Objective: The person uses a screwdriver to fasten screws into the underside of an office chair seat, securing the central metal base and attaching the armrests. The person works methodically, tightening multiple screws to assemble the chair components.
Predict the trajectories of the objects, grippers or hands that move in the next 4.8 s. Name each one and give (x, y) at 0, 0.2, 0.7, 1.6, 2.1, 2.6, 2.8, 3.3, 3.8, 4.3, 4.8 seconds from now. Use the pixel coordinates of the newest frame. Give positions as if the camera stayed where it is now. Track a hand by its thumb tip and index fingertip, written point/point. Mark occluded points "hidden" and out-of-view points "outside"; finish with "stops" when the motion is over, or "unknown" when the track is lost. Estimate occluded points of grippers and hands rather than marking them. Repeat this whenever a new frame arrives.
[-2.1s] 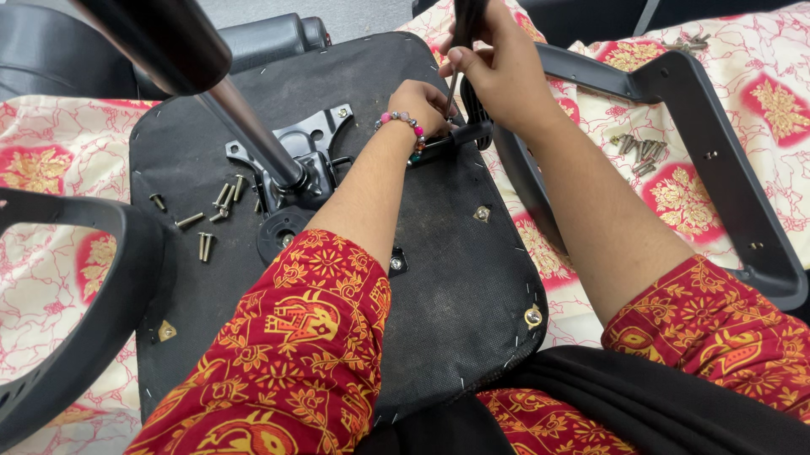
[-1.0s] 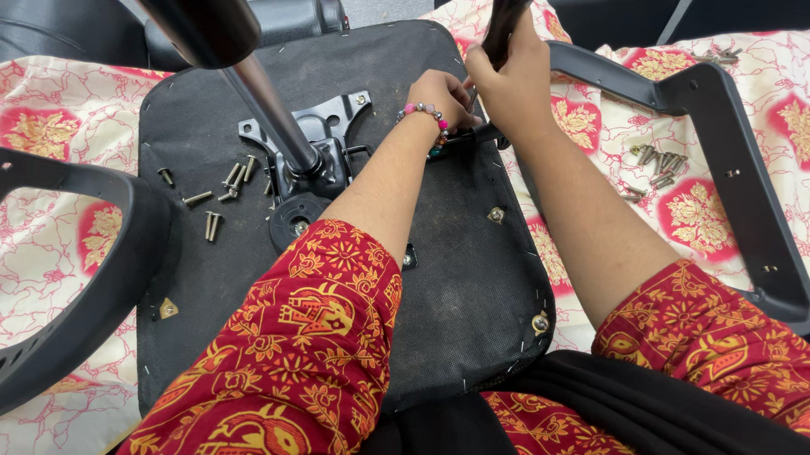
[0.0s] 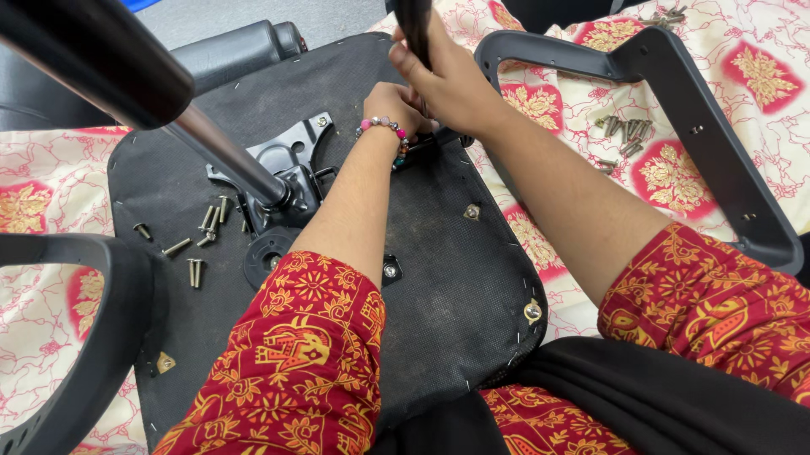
black-handled screwdriver: (418, 40) (416, 38) (426, 43) (423, 39) (422, 31) (406, 42) (416, 37) (402, 35) (407, 37) (421, 40) (399, 45)
right hand: (399, 55)/(404, 36) (408, 41)/(395, 46) (402, 50)/(415, 33) (396, 44)/(410, 40) (407, 47)/(402, 39) (413, 47)/(398, 49) (395, 47)/(411, 22) (396, 45)/(386, 40) (407, 32)/(390, 39) (393, 46)/(404, 40) (386, 57)/(404, 42)

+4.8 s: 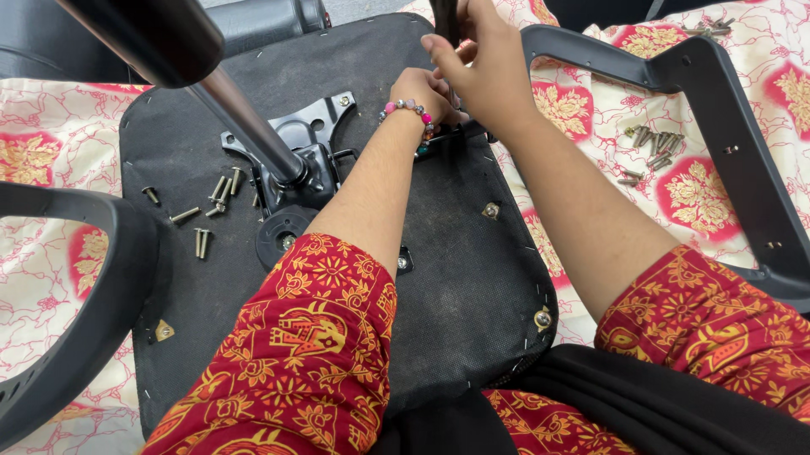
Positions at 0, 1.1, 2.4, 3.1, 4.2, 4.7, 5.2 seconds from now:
black-handled screwdriver: (447, 30) (486, 33) (468, 34) (467, 28) (491, 23) (475, 24) (464, 34)
left hand: (464, 117)/(455, 109) (464, 116)/(459, 106) (466, 119)/(457, 106) (454, 120)/(462, 103) (446, 104)/(451, 86) (458, 119)/(452, 104) (458, 115)/(453, 104)
right hand: (432, 42)/(452, 28) (455, 35)/(470, 16) (451, 36)/(458, 24) (463, 33)/(451, 27) (462, 34)/(485, 5) (471, 24)/(454, 25) (432, 44)/(452, 29)

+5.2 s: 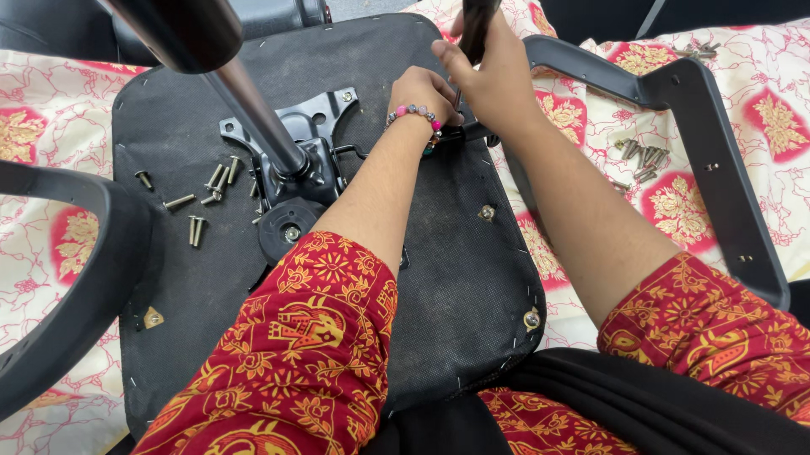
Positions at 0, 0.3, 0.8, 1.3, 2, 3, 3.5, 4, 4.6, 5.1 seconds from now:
right hand: (441, 48)/(460, 35) (461, 48)/(456, 40) (444, 47)/(447, 38) (446, 54)/(465, 24) (447, 50)/(483, 39) (444, 36)/(438, 27) (454, 46)/(471, 31) (453, 45)/(459, 30) (459, 60)/(446, 40) (445, 35)/(450, 18)

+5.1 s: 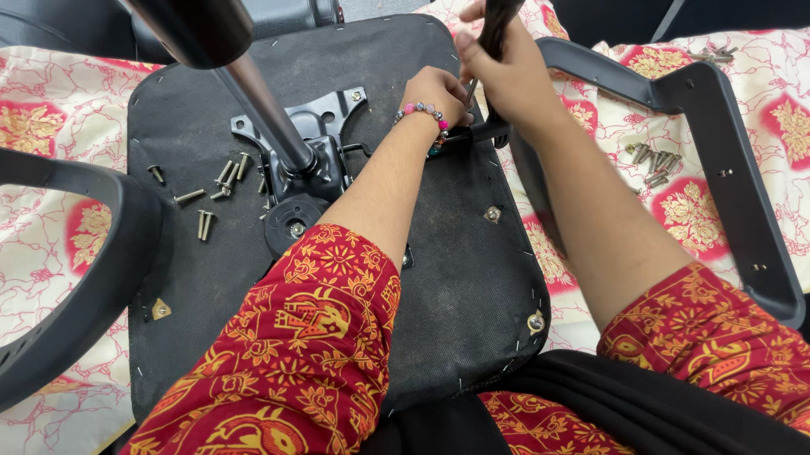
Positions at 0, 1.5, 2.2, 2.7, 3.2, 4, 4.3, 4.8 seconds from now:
black-handled screwdriver: (491, 35) (489, 42) (477, 42) (487, 40) (487, 43) (475, 46) (490, 44) (476, 46)
left hand: (468, 120)/(467, 105) (466, 124)/(462, 111) (467, 122)/(461, 114) (468, 124)/(465, 114) (467, 116)/(465, 107) (472, 100)/(460, 97) (461, 116)/(464, 111) (464, 122)/(464, 116)
right hand: (459, 38)/(464, 22) (469, 53)/(491, 17) (450, 57)/(471, 36) (477, 48)/(468, 23) (458, 43)/(480, 22) (446, 60)/(479, 44) (456, 49)/(473, 41) (462, 68)/(456, 57)

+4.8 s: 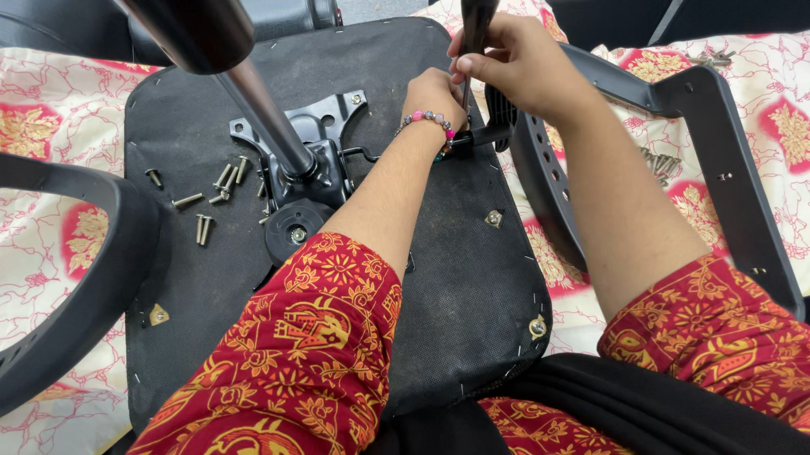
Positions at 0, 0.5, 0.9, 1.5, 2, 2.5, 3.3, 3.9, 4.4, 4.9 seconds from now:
black-handled screwdriver: (473, 40) (478, 35) (483, 36) (465, 36) (473, 33) (475, 31) (469, 37) (465, 35) (467, 23) (489, 14)
left hand: (462, 118)/(461, 113) (467, 119)/(460, 109) (467, 121)/(461, 108) (469, 115)/(461, 110) (467, 118)/(462, 109) (469, 116)/(461, 107) (472, 79)/(463, 93) (466, 86)/(465, 88) (455, 99)/(459, 88) (471, 86)/(467, 96)
right hand: (459, 64)/(453, 52) (451, 48)/(474, 41) (455, 45)/(476, 39) (459, 48)/(454, 21) (460, 45)/(476, 42) (457, 44)/(477, 43) (443, 53)/(478, 58) (441, 47)/(474, 35) (422, 41)/(448, 50) outside/(467, 29)

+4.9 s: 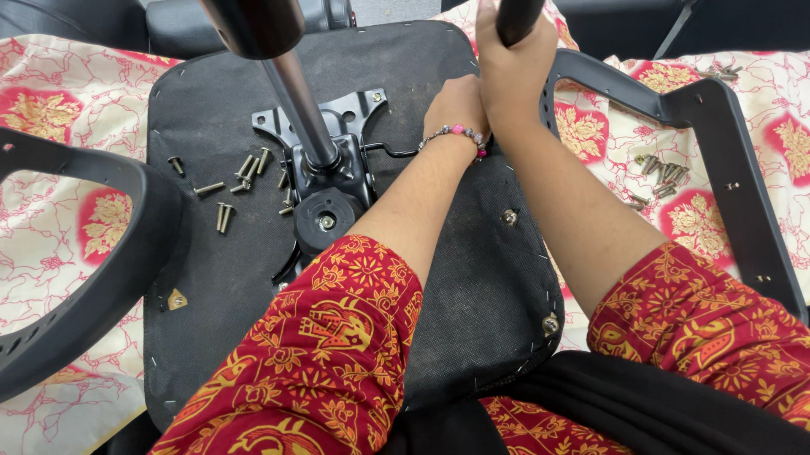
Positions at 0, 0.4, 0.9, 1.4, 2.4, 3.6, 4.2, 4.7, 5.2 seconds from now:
black-handled screwdriver: (515, 25) (520, 48) (549, 179) (474, 289) (424, 269) (417, 253) (420, 255) (417, 280) (416, 303)
silver screw: (227, 219) (227, 219) (227, 219) (227, 219) (227, 219) (227, 219) (227, 219) (229, 223) (226, 251)
left hand: (490, 93)/(485, 104) (486, 90)/(485, 87) (464, 206)/(478, 171) (365, 297)/(366, 284) (242, 287)/(206, 266) (237, 268)/(232, 235) (270, 233)/(271, 212) (254, 243)/(260, 226) (232, 248)/(235, 234)
right hand: (485, 4)/(493, 38) (476, 35)/(490, 70) (488, 167)/(515, 142) (446, 280)/(455, 258) (438, 271)/(412, 259) (421, 270)/(407, 247) (420, 274)/(409, 246) (416, 287)/(402, 263) (372, 310)/(370, 298)

